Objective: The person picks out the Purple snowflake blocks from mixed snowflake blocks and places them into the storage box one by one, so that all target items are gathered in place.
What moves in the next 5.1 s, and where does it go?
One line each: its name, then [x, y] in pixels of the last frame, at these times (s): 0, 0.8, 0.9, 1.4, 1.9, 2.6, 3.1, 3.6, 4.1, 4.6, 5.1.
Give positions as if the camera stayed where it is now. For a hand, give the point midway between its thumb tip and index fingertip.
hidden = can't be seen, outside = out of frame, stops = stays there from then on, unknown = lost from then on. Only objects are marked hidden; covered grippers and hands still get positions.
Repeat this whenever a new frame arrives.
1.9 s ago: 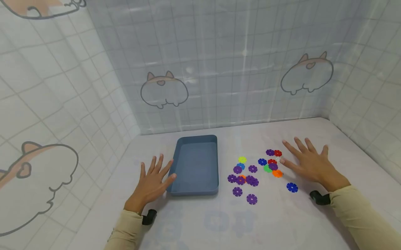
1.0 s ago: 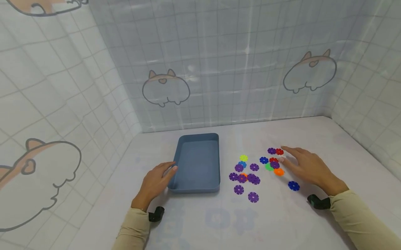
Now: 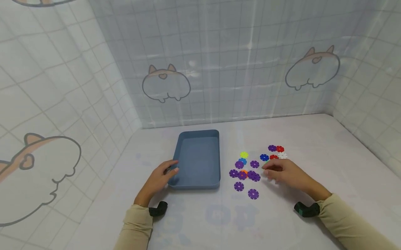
purple snowflake block: [253, 194] [253, 194] [253, 194] [253, 194] [253, 193] [253, 191] [253, 190] [253, 189] [254, 187] [254, 184] [255, 179]
right hand: [259, 173] [249, 191] [248, 193] [248, 196] [248, 195] [249, 192] [250, 192] [250, 190] [250, 189] [251, 186] [250, 180]

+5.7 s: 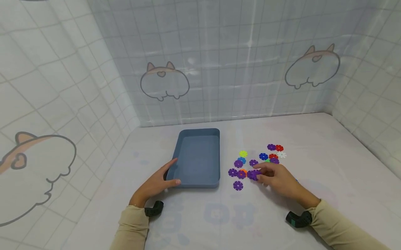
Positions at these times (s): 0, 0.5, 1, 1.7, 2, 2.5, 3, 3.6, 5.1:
purple snowflake block: [256, 175] [256, 172] [256, 172] [244, 168] [236, 164] [226, 157] [217, 155] [209, 153] [192, 162]
right hand: [251, 174] [251, 174] [252, 174] [238, 170] [231, 166] [221, 156] [212, 155] [204, 153] [187, 163]

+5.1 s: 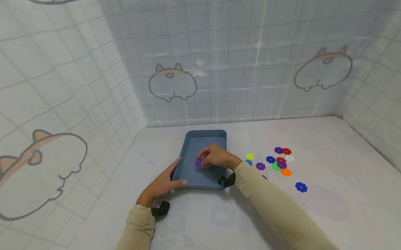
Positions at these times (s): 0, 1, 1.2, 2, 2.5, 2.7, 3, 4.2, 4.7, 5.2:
purple snowflake block: [199, 162] [194, 169] stops
right hand: [193, 164] [188, 170] [188, 170] [187, 171] [187, 172] [188, 172] [188, 167] [231, 167] [242, 178] [241, 183]

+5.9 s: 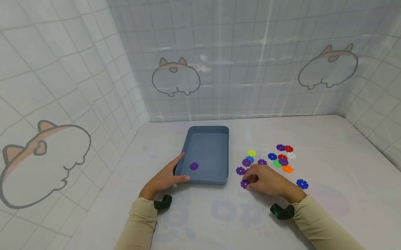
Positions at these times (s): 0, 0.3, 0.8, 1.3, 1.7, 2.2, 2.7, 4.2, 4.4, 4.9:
purple snowflake block: [245, 184] [245, 184] [244, 182] [243, 181] [243, 181] [242, 179] [243, 173] [241, 163] [237, 160] [230, 156]
right hand: [239, 187] [240, 187] [240, 185] [239, 183] [238, 183] [238, 181] [240, 173] [235, 163] [231, 160] [225, 156]

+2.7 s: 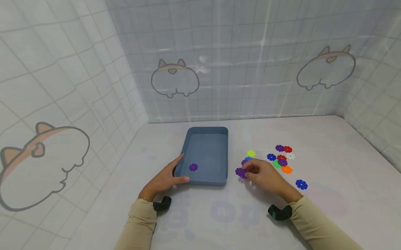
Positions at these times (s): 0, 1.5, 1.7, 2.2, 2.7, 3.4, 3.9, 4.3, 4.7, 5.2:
purple snowflake block: [242, 174] [240, 163] [236, 160] [229, 157] [225, 153] [214, 151] [208, 150] [204, 150] [203, 151] [200, 154]
right hand: [239, 174] [234, 164] [230, 161] [224, 157] [220, 153] [209, 151] [203, 150] [199, 150] [198, 152] [195, 154]

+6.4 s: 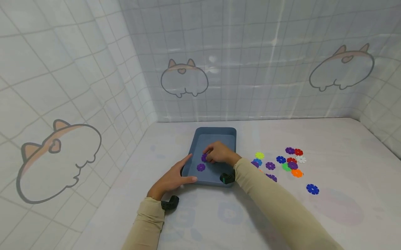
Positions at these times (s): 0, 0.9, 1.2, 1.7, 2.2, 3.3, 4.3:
right hand: [199, 158] [199, 158] [198, 158] [198, 158] [198, 158] [198, 159] [207, 149]

